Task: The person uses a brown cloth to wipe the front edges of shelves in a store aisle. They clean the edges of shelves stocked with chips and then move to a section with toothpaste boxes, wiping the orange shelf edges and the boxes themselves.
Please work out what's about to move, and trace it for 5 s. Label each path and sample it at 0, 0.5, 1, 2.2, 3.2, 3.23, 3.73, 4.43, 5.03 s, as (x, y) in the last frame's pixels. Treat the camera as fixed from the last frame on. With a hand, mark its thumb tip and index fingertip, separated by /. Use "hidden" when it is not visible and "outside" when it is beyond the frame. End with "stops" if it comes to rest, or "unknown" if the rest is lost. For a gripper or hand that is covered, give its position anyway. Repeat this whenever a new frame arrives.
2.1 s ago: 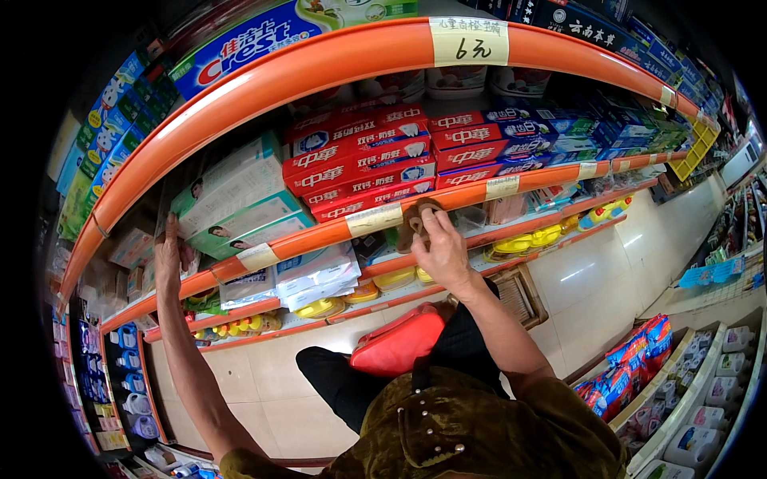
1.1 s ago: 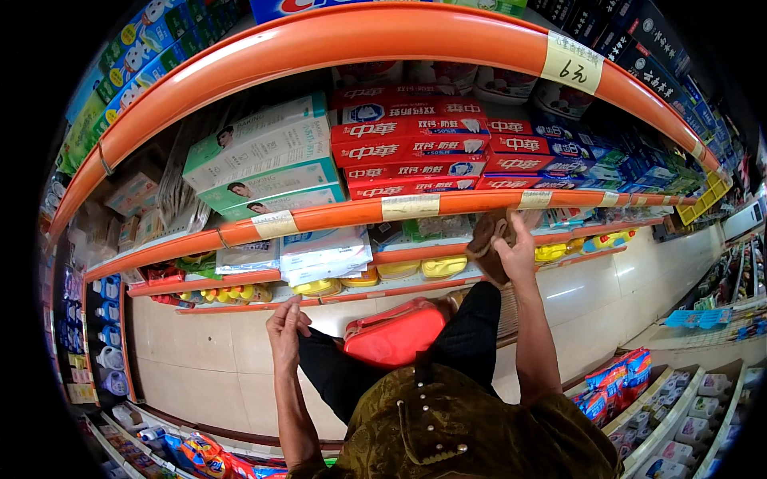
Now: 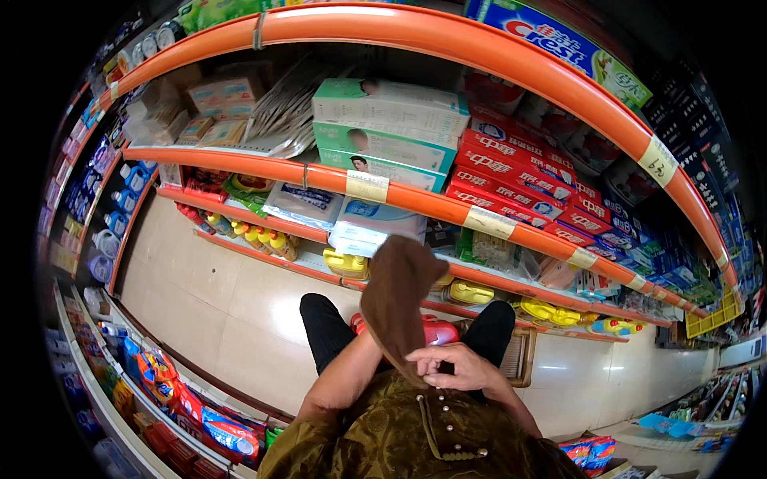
brown cloth: (398, 293) (406, 239) (444, 251) (412, 237) (416, 242) (421, 243) (416, 265) (341, 229) (334, 221)
left hand: (414, 256)/(423, 244) (434, 219)/(429, 214) (472, 239)/(459, 247) (446, 232)/(442, 228) (436, 252)/(441, 243) (441, 254)/(446, 245) (436, 257)/(433, 253) (367, 221)/(372, 207) (360, 200)/(349, 192)
right hand: (427, 379)/(410, 358) (424, 383)/(411, 365) (434, 379)/(426, 360) (510, 125)/(514, 109) (505, 131)/(507, 118) (506, 131)/(507, 118) (507, 130)/(506, 120) (510, 130)/(510, 122) (512, 130)/(511, 126)

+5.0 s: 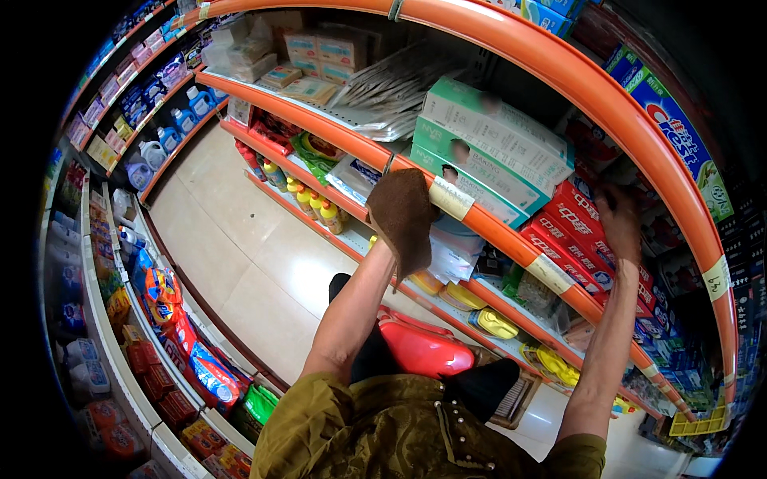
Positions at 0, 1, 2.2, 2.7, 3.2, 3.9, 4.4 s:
brown cloth: (401, 218) (408, 213) (378, 192) (365, 184) (297, 149) (340, 182) (375, 207)
left hand: (434, 206)/(427, 195) (439, 204)/(429, 193) (407, 189)/(394, 177) (396, 182)/(379, 165) (321, 140)/(310, 133) (359, 177)/(364, 162) (408, 193)/(401, 187)

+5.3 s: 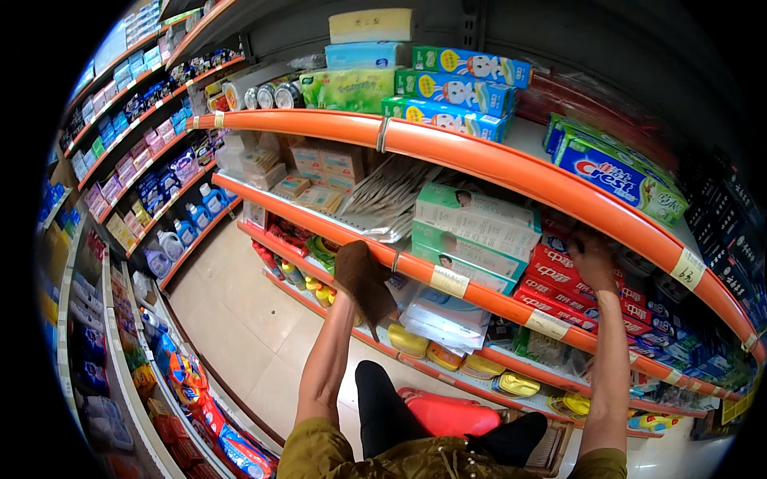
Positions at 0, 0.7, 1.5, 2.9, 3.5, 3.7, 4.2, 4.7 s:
brown cloth: (364, 280) (421, 186) (578, 253) (683, 366) (709, 332) (730, 345) (720, 334) (702, 308)
left hand: (384, 269)/(373, 260) (465, 203)/(459, 169) (582, 280)/(609, 244) (610, 389)/(636, 375) (637, 284)/(666, 247) (636, 282)/(672, 243) (628, 255)/(680, 244) (639, 243)/(676, 247)
right hand: (571, 244)/(573, 235) (566, 244)/(566, 230) (576, 242)/(571, 222) (679, 332)/(706, 324) (715, 313)/(732, 311) (734, 322)/(751, 320) (718, 314)/(744, 317) (695, 309)/(718, 296)

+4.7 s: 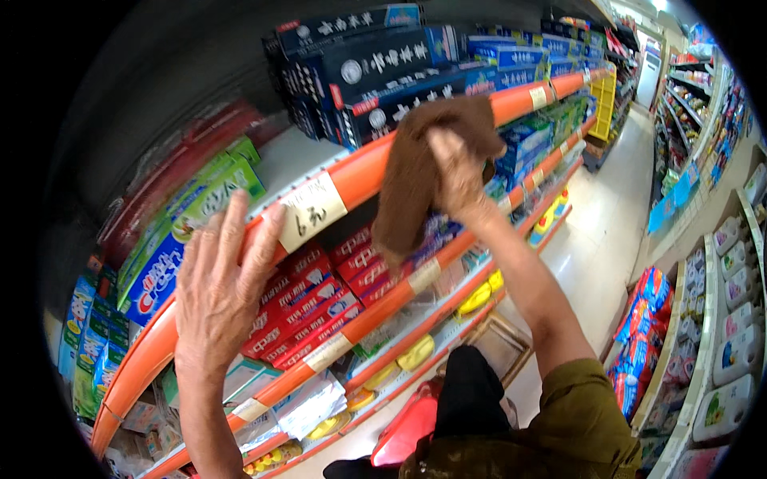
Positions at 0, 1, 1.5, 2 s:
brown cloth: (425, 162) (478, 232) (447, 300) (489, 278)
left hand: (249, 261)/(276, 208) (235, 262)/(263, 205) (225, 255)/(255, 206) (200, 275)/(185, 226)
right hand: (424, 169)/(425, 132) (478, 227)/(497, 209) (460, 278)/(459, 271) (495, 269)/(498, 268)

